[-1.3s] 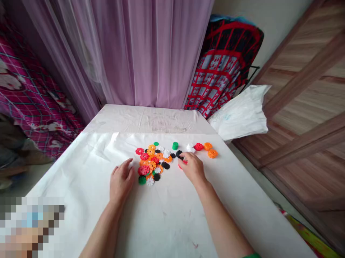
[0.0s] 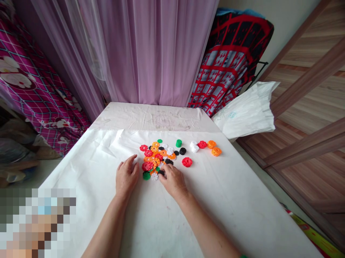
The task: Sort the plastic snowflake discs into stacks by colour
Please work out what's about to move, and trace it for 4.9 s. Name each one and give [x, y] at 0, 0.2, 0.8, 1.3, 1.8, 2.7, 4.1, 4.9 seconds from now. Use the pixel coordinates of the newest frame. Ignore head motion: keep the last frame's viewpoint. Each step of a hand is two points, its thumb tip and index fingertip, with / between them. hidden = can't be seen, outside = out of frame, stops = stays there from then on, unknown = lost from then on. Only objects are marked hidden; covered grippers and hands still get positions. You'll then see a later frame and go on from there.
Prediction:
black snowflake disc: [161, 173] [160, 174] [185, 150] stops
left hand: [136, 164]/[137, 156] [136, 164]/[137, 156] [136, 164]/[137, 156] [136, 164]/[137, 157] [146, 168]/[150, 163] [144, 166]/[146, 161] [136, 163]/[138, 157] [125, 161]/[127, 154]
right hand: [162, 174]/[160, 171] [161, 178]/[159, 173] [186, 152]/[185, 147] [183, 150]/[180, 147] [163, 173]/[156, 170] [173, 170]/[169, 166] [171, 176]/[169, 172] [165, 178]/[164, 173]

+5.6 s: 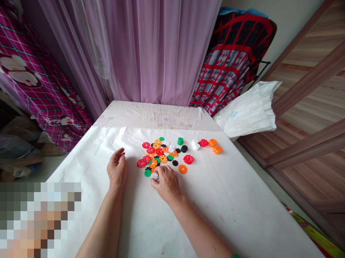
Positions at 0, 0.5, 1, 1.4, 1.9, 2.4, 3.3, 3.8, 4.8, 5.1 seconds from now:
white snowflake disc: [155, 176] [165, 174] [165, 174] [165, 175] [165, 175] hidden hidden hidden hidden hidden
white snowflake disc: [172, 148] [172, 148] [172, 148] [172, 149] [171, 150] [165, 174] stops
orange snowflake disc: [156, 171] [156, 171] [156, 171] [156, 171] [156, 171] [156, 171] [156, 171] [160, 169] [183, 168] [182, 169]
right hand: [155, 178]/[154, 174] [167, 176]/[167, 171] [166, 177]/[166, 171] [171, 152]/[170, 149] [172, 150]/[169, 151] [165, 171]/[165, 172] [159, 176]/[162, 167] [160, 173]/[162, 169] [183, 171]/[184, 166] [180, 172]/[181, 168]

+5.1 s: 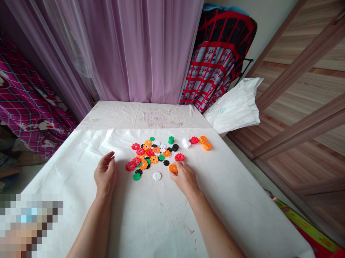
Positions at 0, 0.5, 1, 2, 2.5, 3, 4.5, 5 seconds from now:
small black snowflake disc: [166, 163] [166, 163] [163, 162] [175, 146] hidden hidden hidden hidden
right hand: [172, 171]/[173, 168] [168, 164]/[167, 162] [162, 165]/[161, 160] [177, 146]/[176, 144] [167, 155]/[167, 154] [172, 151]/[170, 151] [179, 148]/[173, 144] [179, 149]/[174, 146]

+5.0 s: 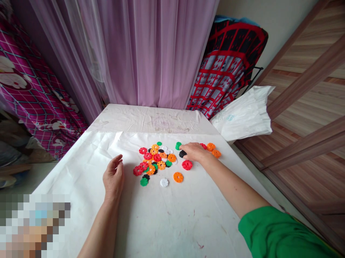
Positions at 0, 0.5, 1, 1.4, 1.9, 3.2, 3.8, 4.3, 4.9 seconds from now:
orange snowflake disc: [172, 158] [171, 157] [179, 173] [178, 176] [178, 176] hidden hidden hidden hidden
orange snowflake disc: hidden hidden [171, 157] [171, 157] [171, 157] [178, 176] [178, 176] [178, 179] hidden
orange snowflake disc: [161, 166] [161, 166] [161, 166] [161, 166] [161, 166] [161, 166] [161, 166] [161, 165] [180, 174]
right hand: [187, 155]/[181, 151] [172, 161]/[171, 156] [182, 177]/[178, 172] [180, 181]/[177, 177] [178, 168]/[175, 163] [180, 181]/[176, 176] [177, 180]/[174, 174] [163, 168]/[159, 164] [183, 177]/[179, 172]

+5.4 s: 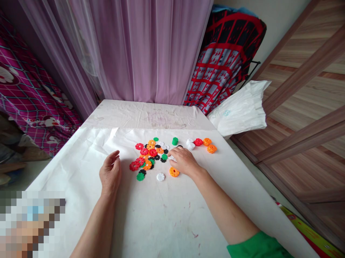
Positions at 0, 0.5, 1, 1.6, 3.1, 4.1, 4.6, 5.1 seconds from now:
orange snowflake disc: [160, 150] [167, 160] [174, 170] [175, 170] [174, 172] [174, 172] [174, 172] hidden
red snowflake disc: [153, 153] [153, 153] [153, 153] [153, 153] [190, 156] [184, 158] stops
orange snowflake disc: hidden hidden hidden hidden [153, 152] [153, 152] [158, 149] [175, 169]
right hand: [171, 160]/[168, 158] [163, 147]/[164, 150] [178, 168]/[177, 166] [173, 174]/[172, 168] [190, 160]/[190, 157] [163, 155]/[160, 153] [157, 153]/[157, 148] [179, 174]/[173, 164]

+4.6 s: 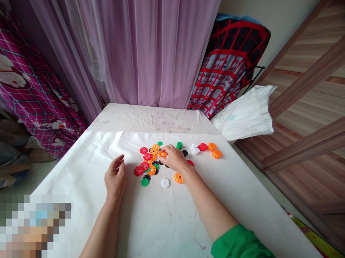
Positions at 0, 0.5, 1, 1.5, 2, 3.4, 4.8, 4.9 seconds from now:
orange snowflake disc: [163, 153] [180, 175] [180, 176] [179, 177] [182, 176] hidden hidden hidden
orange snowflake disc: [152, 170] [152, 170] [152, 170] [152, 170] [152, 170] [180, 176] stops
red snowflake disc: [144, 166] [144, 166] [144, 166] [144, 166] [144, 166] [144, 166] [189, 163] [189, 163]
right hand: [162, 158]/[161, 153] [184, 180]/[178, 170] [181, 181]/[177, 171] [178, 181]/[175, 170] [152, 175]/[151, 165] [181, 174]/[175, 166] [190, 166]/[186, 160] [190, 165]/[186, 159]

